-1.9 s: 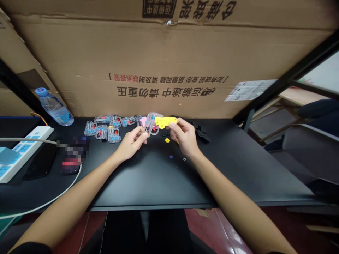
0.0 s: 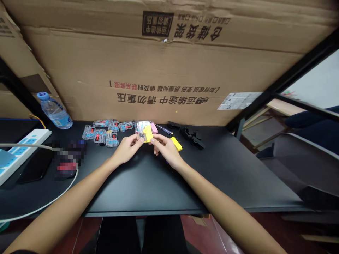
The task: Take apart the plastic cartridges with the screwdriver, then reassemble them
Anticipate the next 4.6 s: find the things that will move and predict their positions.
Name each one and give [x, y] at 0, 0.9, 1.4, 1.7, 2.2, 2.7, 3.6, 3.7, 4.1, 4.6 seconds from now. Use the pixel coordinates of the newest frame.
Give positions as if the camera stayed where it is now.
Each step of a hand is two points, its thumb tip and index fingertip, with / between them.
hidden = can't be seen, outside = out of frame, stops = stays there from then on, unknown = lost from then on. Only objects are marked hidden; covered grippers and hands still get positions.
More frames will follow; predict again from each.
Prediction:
clear cartridge with yellow cover: [145, 131] [169, 125] [161, 126] [161, 127] stops
yellow plastic cover: [176, 144] [176, 144] [176, 144] [176, 144] [176, 144] [176, 144] [174, 145] [173, 145] [168, 150] [156, 151]
small yellow disc: [164, 146] [164, 146] [164, 146] [164, 146] [164, 146] [164, 146] [164, 146] [164, 146] [160, 148] [147, 151]
clear cartridge with yellow tip: [112, 139] [112, 139] [112, 139] [112, 139] [112, 139] [112, 139] [123, 139] [124, 139] [131, 139] [133, 134]
left hand: [144, 139]/[138, 146] [144, 144]/[140, 151] [144, 147]/[142, 152] [144, 148]/[142, 153] [144, 149]/[142, 154] [143, 149]/[142, 153] [130, 140]/[124, 146] [137, 146]/[130, 152] [139, 147]/[133, 152] [143, 147]/[141, 147]
right hand: [149, 139]/[147, 137] [172, 127]/[172, 127] [165, 127]/[165, 129] [165, 128]/[164, 129] [169, 126]/[164, 129] [173, 129]/[168, 128] [169, 133]/[173, 140] [169, 136]/[174, 142] [164, 144]/[167, 149] [150, 147]/[153, 148]

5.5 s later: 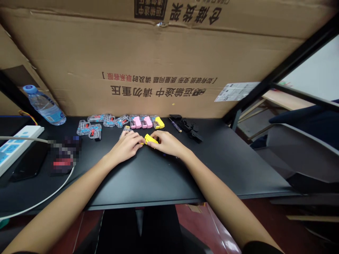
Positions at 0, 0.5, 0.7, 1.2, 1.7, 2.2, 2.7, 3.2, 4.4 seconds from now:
yellow plastic cover: [151, 140] [152, 133] [147, 134] [146, 133] [145, 133] [148, 133] stops
left hand: [142, 144]/[144, 144] [143, 133]/[144, 136] [144, 134]/[145, 138] [144, 136]/[146, 138] [140, 135]/[137, 144] [98, 131]/[94, 143] [105, 126]/[100, 127] [117, 133]/[114, 135] [142, 145]/[141, 144]
right hand: [149, 142]/[151, 142] [149, 135]/[151, 132] [146, 138]/[146, 134] [144, 138]/[146, 132] [142, 139]/[145, 133] [145, 137]/[151, 135] [145, 137]/[150, 134] [145, 138]/[149, 134] [146, 136]/[147, 128]

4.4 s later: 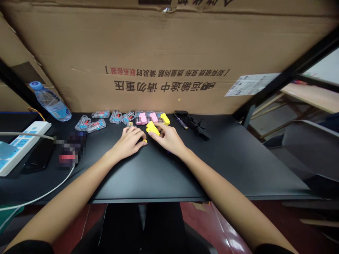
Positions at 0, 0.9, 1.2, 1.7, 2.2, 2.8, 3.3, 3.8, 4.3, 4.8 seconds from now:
yellow plastic cover: [153, 129] [150, 139] [152, 139] [151, 141] [148, 140] [150, 130] [151, 130] [151, 129] [149, 130] [150, 133]
clear cartridge with yellow tip: [130, 126] [130, 126] [130, 126] [130, 126] [130, 126] [141, 137] [143, 138] [138, 129] [137, 128] [139, 133]
left hand: [146, 141]/[144, 141] [144, 136]/[150, 134] [145, 138]/[153, 135] [148, 140]/[151, 137] [146, 138]/[147, 134] [131, 135]/[142, 134] [142, 143]/[143, 137] [133, 131]/[139, 123] [137, 126]/[137, 118] [143, 129]/[142, 120]
right hand: [149, 133]/[151, 124] [147, 133]/[152, 139] [148, 132]/[150, 138] [146, 134]/[147, 140] [146, 134]/[145, 138] [150, 130]/[147, 129] [152, 129]/[149, 130] [151, 128]/[149, 129] [148, 132]/[146, 125] [147, 134]/[143, 126]

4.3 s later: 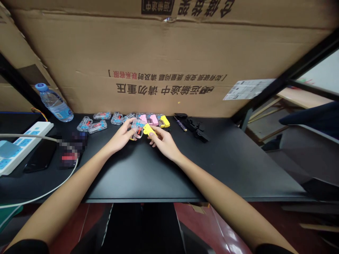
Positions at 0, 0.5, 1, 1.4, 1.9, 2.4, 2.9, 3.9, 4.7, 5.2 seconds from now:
yellow plastic cover: [149, 131] [151, 134] [150, 136] [150, 133] [153, 125] [155, 124] [155, 124] [156, 124] [151, 125] [156, 125]
clear cartridge with yellow tip: [138, 129] [139, 134] [139, 134] [140, 133] [143, 127] [144, 125] [145, 127] [145, 127] [142, 124] [144, 126]
left hand: [137, 127]/[138, 120] [143, 131]/[143, 122] [143, 131]/[143, 121] [143, 131]/[142, 120] [145, 134]/[141, 138] [144, 134]/[142, 136] [145, 136]/[141, 138] [144, 136]/[142, 139] [143, 133]/[140, 136] [142, 132]/[140, 136]
right hand: [148, 133]/[146, 126] [147, 135]/[144, 128] [145, 137]/[142, 128] [146, 135]/[144, 127] [158, 123]/[155, 122] [157, 125]/[164, 120] [159, 123]/[164, 115] [161, 122]/[164, 122] [152, 129]/[158, 122] [159, 124]/[164, 116]

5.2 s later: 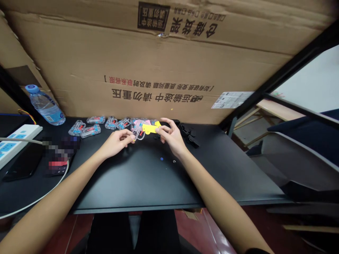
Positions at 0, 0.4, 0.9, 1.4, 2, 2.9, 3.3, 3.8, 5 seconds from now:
yellow plastic cover: [150, 129] [147, 128] [150, 124] [146, 129] [143, 132] [175, 116] [169, 123] [167, 125] [159, 124]
clear cartridge with yellow tip: [138, 131] [136, 129] [139, 127] [138, 127] [137, 129] [170, 114] [166, 123] [163, 125] [155, 124]
clear cartridge with red and blue parts: [111, 123] [111, 123] [111, 123] [111, 123] [111, 123] [111, 123] [111, 123] [110, 122] [107, 144]
clear cartridge with red and blue parts: [123, 123] [123, 123] [123, 123] [123, 123] [123, 123] [123, 123] [123, 123] [123, 123] [120, 135]
left hand: [136, 136]/[134, 140] [138, 137]/[135, 140] [137, 136]/[133, 139] [138, 137]/[134, 140] [141, 141]/[139, 141] [137, 137]/[137, 130] [136, 143]/[139, 136] [122, 134]/[122, 125] [111, 126]/[105, 120]
right hand: [153, 129]/[158, 121] [150, 131]/[156, 121] [154, 127]/[158, 117] [146, 133]/[146, 136] [140, 140]/[139, 143] [170, 119]/[175, 117] [169, 125]/[173, 123] [165, 125]/[167, 124] [158, 130]/[156, 127]

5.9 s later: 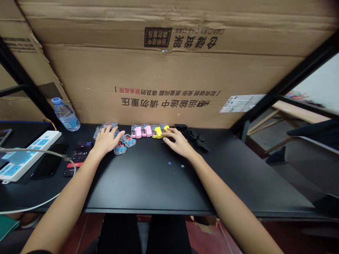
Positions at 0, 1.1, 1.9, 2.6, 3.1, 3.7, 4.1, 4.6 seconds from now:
clear cartridge with red and blue parts: [128, 140] [139, 149] [143, 153] [142, 152] [140, 149] [140, 149] [141, 149] [138, 147]
black plastic cover: [202, 147] hidden hidden [196, 152] [162, 152] stops
left hand: [123, 132]/[118, 128] [139, 145]/[134, 148] [141, 148]/[137, 152] [143, 150]/[137, 149] [140, 146]/[141, 148] [139, 146]/[141, 148] [140, 146]/[141, 148] [136, 144]/[141, 146]
right hand: [164, 138]/[160, 136] [185, 124]/[180, 124] [189, 131]/[193, 140] [181, 134]/[190, 141] [158, 133]/[160, 144] [189, 132]/[185, 130] [180, 132]/[178, 129] [163, 144]/[161, 142]

